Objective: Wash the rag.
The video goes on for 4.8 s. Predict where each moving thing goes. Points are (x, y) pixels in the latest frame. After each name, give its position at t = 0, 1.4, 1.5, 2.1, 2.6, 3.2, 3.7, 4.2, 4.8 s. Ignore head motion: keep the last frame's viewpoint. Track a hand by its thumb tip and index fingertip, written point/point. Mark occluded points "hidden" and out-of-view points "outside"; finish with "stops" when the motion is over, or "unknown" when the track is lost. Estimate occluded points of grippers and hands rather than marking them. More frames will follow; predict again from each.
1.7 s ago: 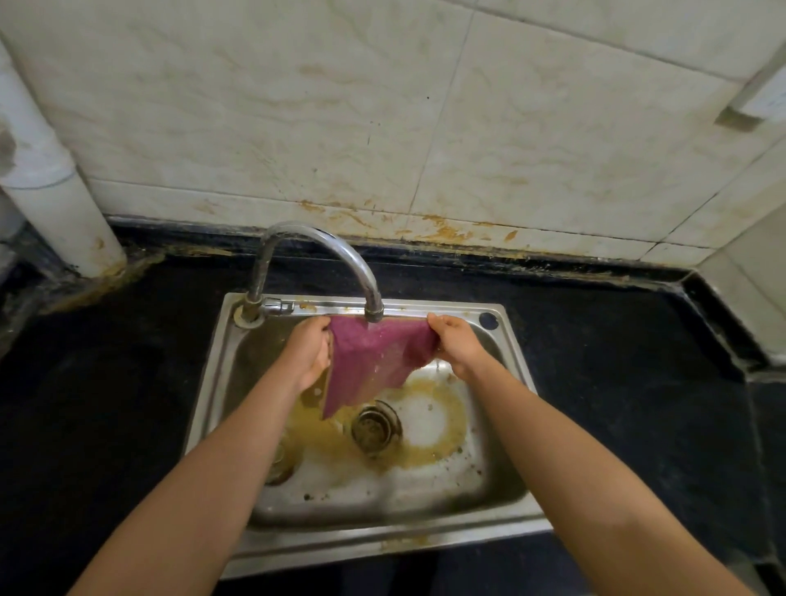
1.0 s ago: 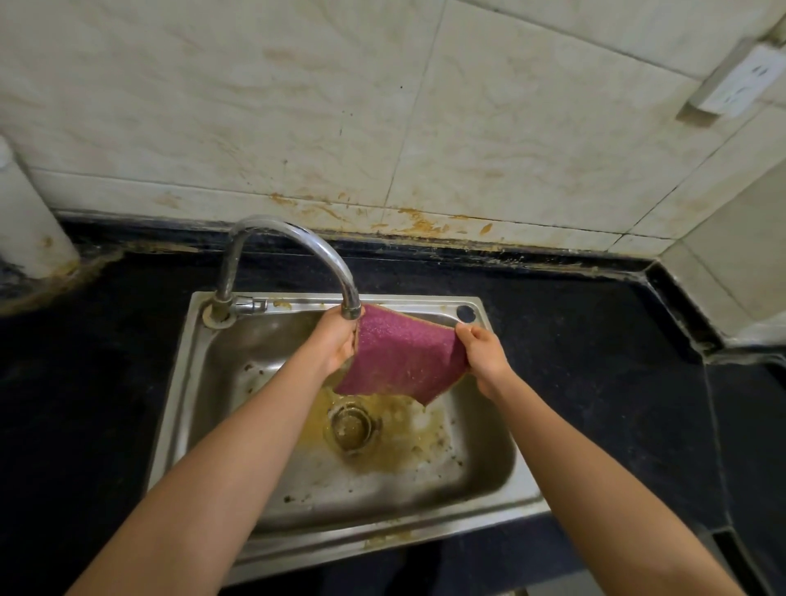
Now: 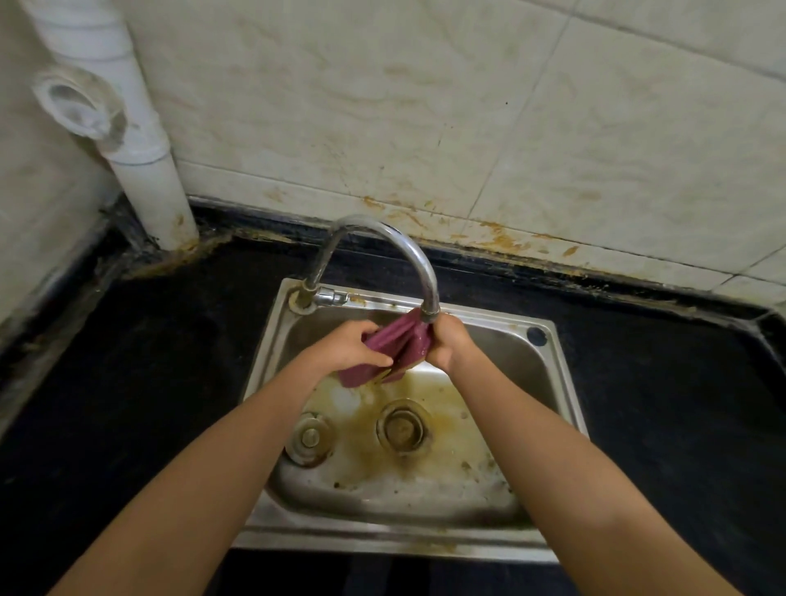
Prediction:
purple rag: (393, 347) (392, 342) (394, 342) (394, 360) (376, 352) (450, 365) (438, 370) (384, 344) (392, 362)
left hand: (393, 358)/(388, 340) (380, 311)/(391, 315) (380, 307)/(393, 311) (398, 326)/(402, 327) (365, 320)/(371, 327) (440, 338)/(430, 340) (430, 321)/(430, 318) (380, 330)/(383, 326) (390, 331)/(383, 326)
right hand: (417, 314)/(411, 315) (419, 317)/(401, 340) (416, 314)/(398, 339) (408, 319)/(410, 336) (383, 315)/(407, 326) (472, 348)/(478, 341) (463, 353)/(469, 347) (395, 316)/(396, 313) (416, 341)/(395, 347)

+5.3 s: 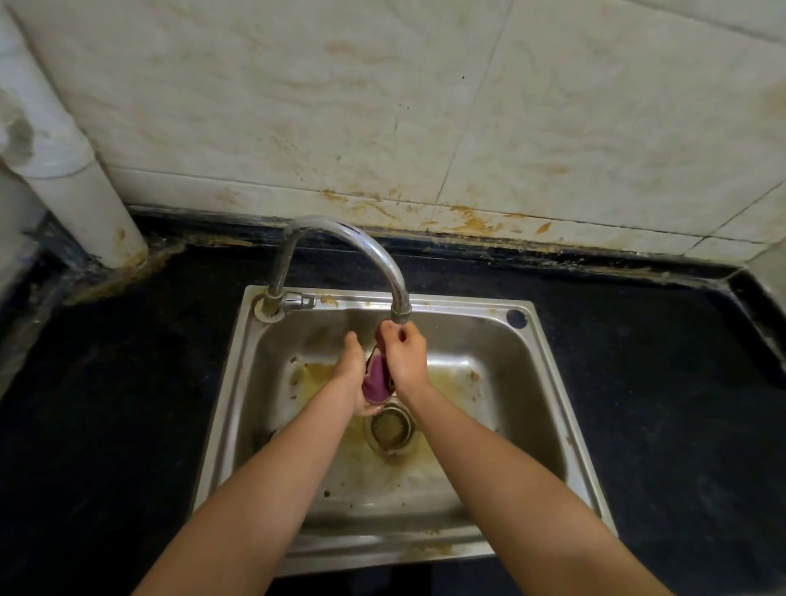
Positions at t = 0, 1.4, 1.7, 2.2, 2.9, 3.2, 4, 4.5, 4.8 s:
purple rag: (377, 379) (375, 371) (375, 361) (377, 349) (365, 362) (408, 346) (414, 354) (358, 350) (357, 357)
left hand: (356, 334)/(388, 365) (372, 345)/(391, 348) (362, 328)/(375, 336) (371, 350)/(383, 328) (355, 336)/(352, 335) (411, 340)/(401, 332) (398, 308)/(407, 312) (352, 323)/(364, 316) (355, 332)/(341, 333)
right hand: (382, 322)/(383, 332) (379, 313)/(376, 336) (377, 305)/(374, 334) (390, 349)/(391, 353) (380, 313)/(382, 319) (446, 322)/(449, 326) (457, 334)/(454, 333) (365, 310)/(365, 307) (389, 339)/(386, 350)

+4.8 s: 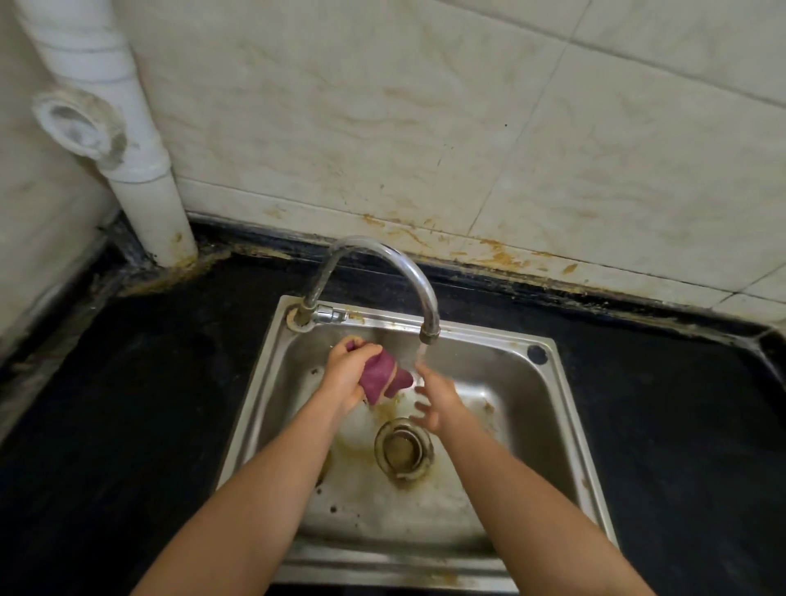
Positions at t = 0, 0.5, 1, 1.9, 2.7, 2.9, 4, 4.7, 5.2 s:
purple rag: (381, 374) (394, 375) (406, 382) (384, 378) (384, 392) (407, 390) (389, 373) (398, 369) (399, 383)
left hand: (381, 349)/(368, 349) (374, 334)/(386, 356) (384, 339)/(393, 360) (349, 313)/(371, 335) (386, 376)/(378, 370) (405, 356)/(403, 366) (378, 331)/(371, 333) (381, 319)/(382, 327) (359, 327)/(394, 348)
right hand: (412, 360)/(408, 371) (397, 343)/(390, 359) (416, 338)/(399, 359) (421, 367)/(425, 352) (410, 334)/(411, 329) (435, 338)/(429, 329) (411, 364)/(422, 367) (421, 341)/(398, 343) (413, 340)/(398, 360)

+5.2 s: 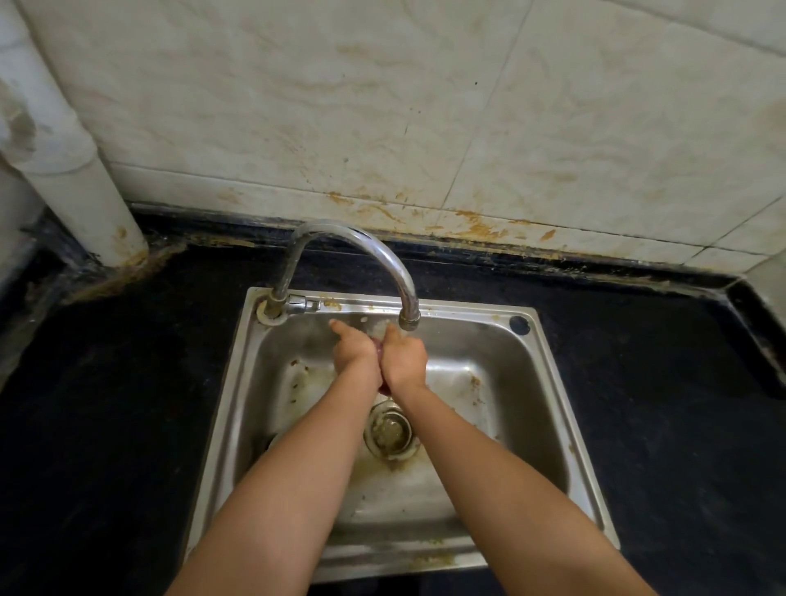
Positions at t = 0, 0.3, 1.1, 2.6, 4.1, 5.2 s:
purple rag: (382, 371) (367, 362) (371, 356) (389, 374) (369, 362) (362, 361)
left hand: (335, 316)/(375, 333) (336, 333)/(377, 341) (363, 306)/(379, 326) (386, 323)/(401, 338) (362, 333)/(360, 334) (322, 308)/(313, 288)
right hand: (393, 325)/(379, 349) (383, 326)/(379, 356) (380, 347)/(372, 342) (407, 333)/(405, 329) (386, 324)/(397, 349) (382, 319)/(376, 315)

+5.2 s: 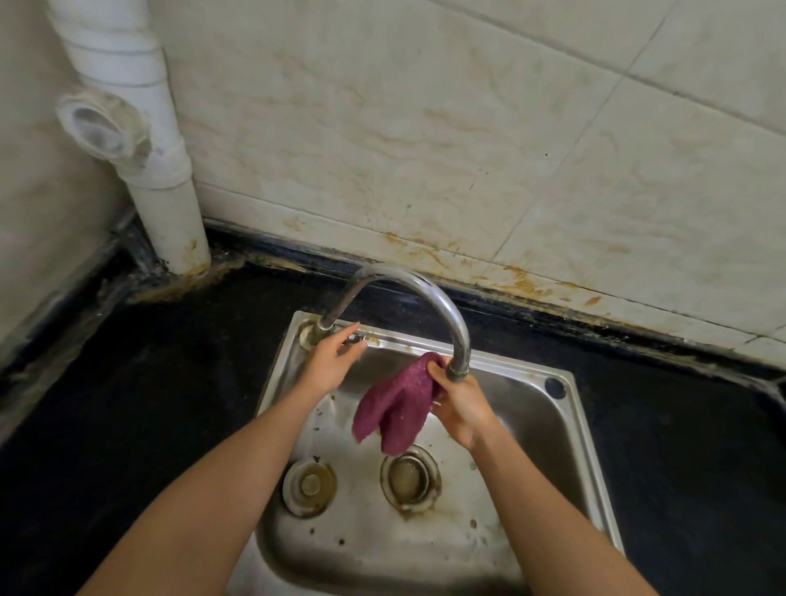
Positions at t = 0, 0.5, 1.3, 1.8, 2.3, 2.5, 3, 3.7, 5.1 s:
purple rag: (399, 403) (411, 407) (411, 399) (435, 450) (448, 479) (466, 485) (466, 482) (472, 490) (445, 478)
left hand: (365, 343)/(358, 321) (365, 339)/(366, 330) (366, 332)/(366, 323) (371, 351)/(367, 340) (449, 459)/(438, 456) (434, 451)/(419, 456) (427, 418)/(437, 407) (468, 425)/(459, 453) (411, 396)/(449, 426)
right hand: (424, 364)/(419, 359) (434, 394)/(427, 388) (452, 373)/(431, 363) (450, 406)/(448, 415) (492, 434)/(494, 453) (510, 431)/(506, 447) (518, 445)/(511, 450) (514, 437)/(534, 459) (469, 436)/(474, 436)

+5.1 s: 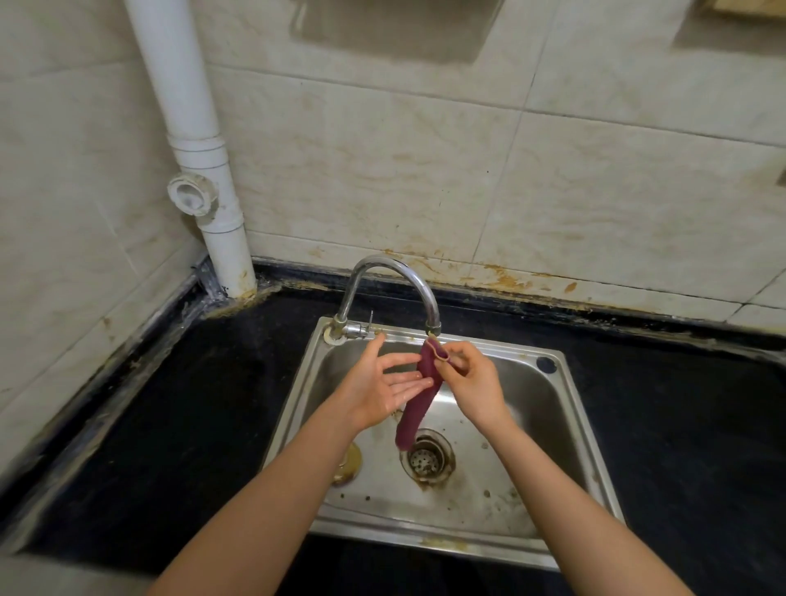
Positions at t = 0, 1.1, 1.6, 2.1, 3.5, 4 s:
purple rag: (420, 392) (429, 390) (408, 422) (409, 413) (429, 391) (421, 409)
left hand: (390, 335)/(422, 358) (402, 402)/(411, 412) (399, 392)/(428, 415) (407, 422)/(420, 420) (434, 415)/(420, 409) (420, 398)/(406, 398)
right hand: (436, 363)/(434, 354) (483, 348)/(479, 330) (422, 405)/(406, 393) (452, 427)/(439, 371) (433, 395)/(442, 378) (420, 438)/(439, 421)

